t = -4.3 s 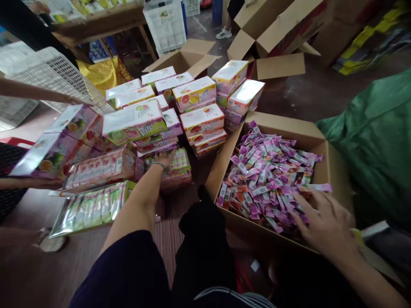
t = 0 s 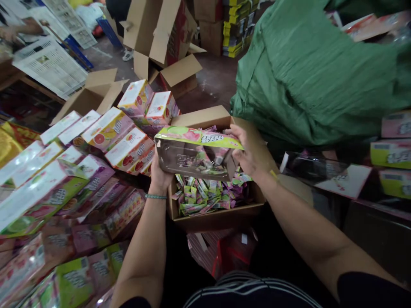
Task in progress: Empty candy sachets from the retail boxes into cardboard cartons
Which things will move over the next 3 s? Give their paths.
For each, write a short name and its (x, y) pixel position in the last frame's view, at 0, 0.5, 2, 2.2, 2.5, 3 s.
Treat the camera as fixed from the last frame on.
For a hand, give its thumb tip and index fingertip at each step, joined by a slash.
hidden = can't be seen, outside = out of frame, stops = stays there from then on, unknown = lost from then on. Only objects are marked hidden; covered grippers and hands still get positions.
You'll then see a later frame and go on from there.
pink and yellow grapefruit candy box: (126, 214) hidden (127, 221) (135, 213) (138, 211) (124, 186)
left hand: (161, 146)/(172, 145) (157, 135)/(177, 134) (133, 194)/(121, 190) (142, 220)/(133, 201) (142, 217)/(131, 200) (120, 190)/(130, 182)
right hand: (243, 144)/(233, 122) (229, 153)/(243, 125) (238, 184)/(237, 175) (226, 186)/(222, 173) (220, 186)/(216, 172) (197, 185)/(201, 182)

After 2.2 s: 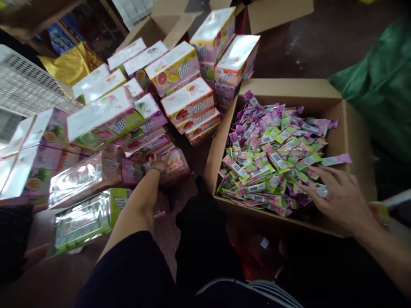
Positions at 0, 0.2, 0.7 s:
pink and yellow grapefruit candy box: (169, 165) (171, 164) (189, 134)
left hand: (174, 175)/(169, 153) (174, 171)/(167, 151) (186, 137)/(192, 131)
right hand: (303, 185)/(301, 167) (293, 182)/(293, 163) (296, 172)/(285, 169)

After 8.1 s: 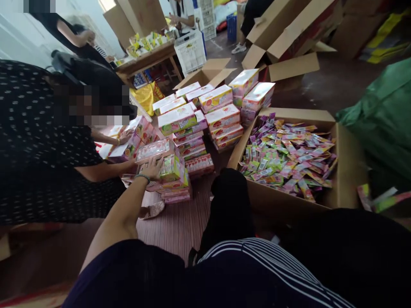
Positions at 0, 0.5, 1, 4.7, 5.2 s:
green and pink candy box: (164, 170) (164, 171) hidden (312, 112) (315, 114)
left hand: (164, 183)/(164, 158) (170, 173)/(165, 154) unknown

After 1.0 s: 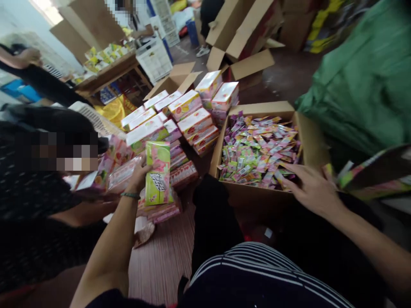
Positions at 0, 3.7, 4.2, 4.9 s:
green and pink candy box: hidden (272, 112) (274, 115) (256, 106)
right hand: (283, 177)/(276, 164) (290, 125)/(302, 111) unknown

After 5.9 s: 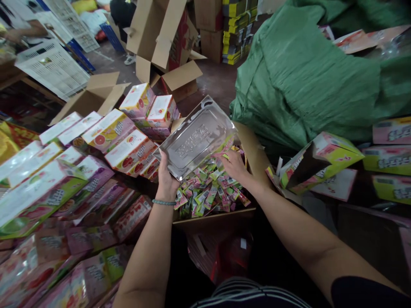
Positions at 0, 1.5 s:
green and pink candy box: (196, 139) (127, 131)
left hand: (161, 149)/(172, 143) (105, 165)/(120, 148)
right hand: (215, 154)/(214, 158) (190, 199)/(190, 191)

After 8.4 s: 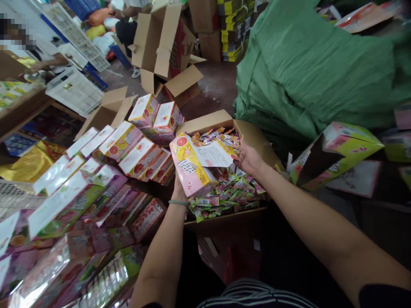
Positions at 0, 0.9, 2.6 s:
pink and yellow grapefruit candy box: (196, 164) (217, 152) (218, 147)
right hand: (233, 139)/(229, 147) (235, 147)/(238, 130) unknown

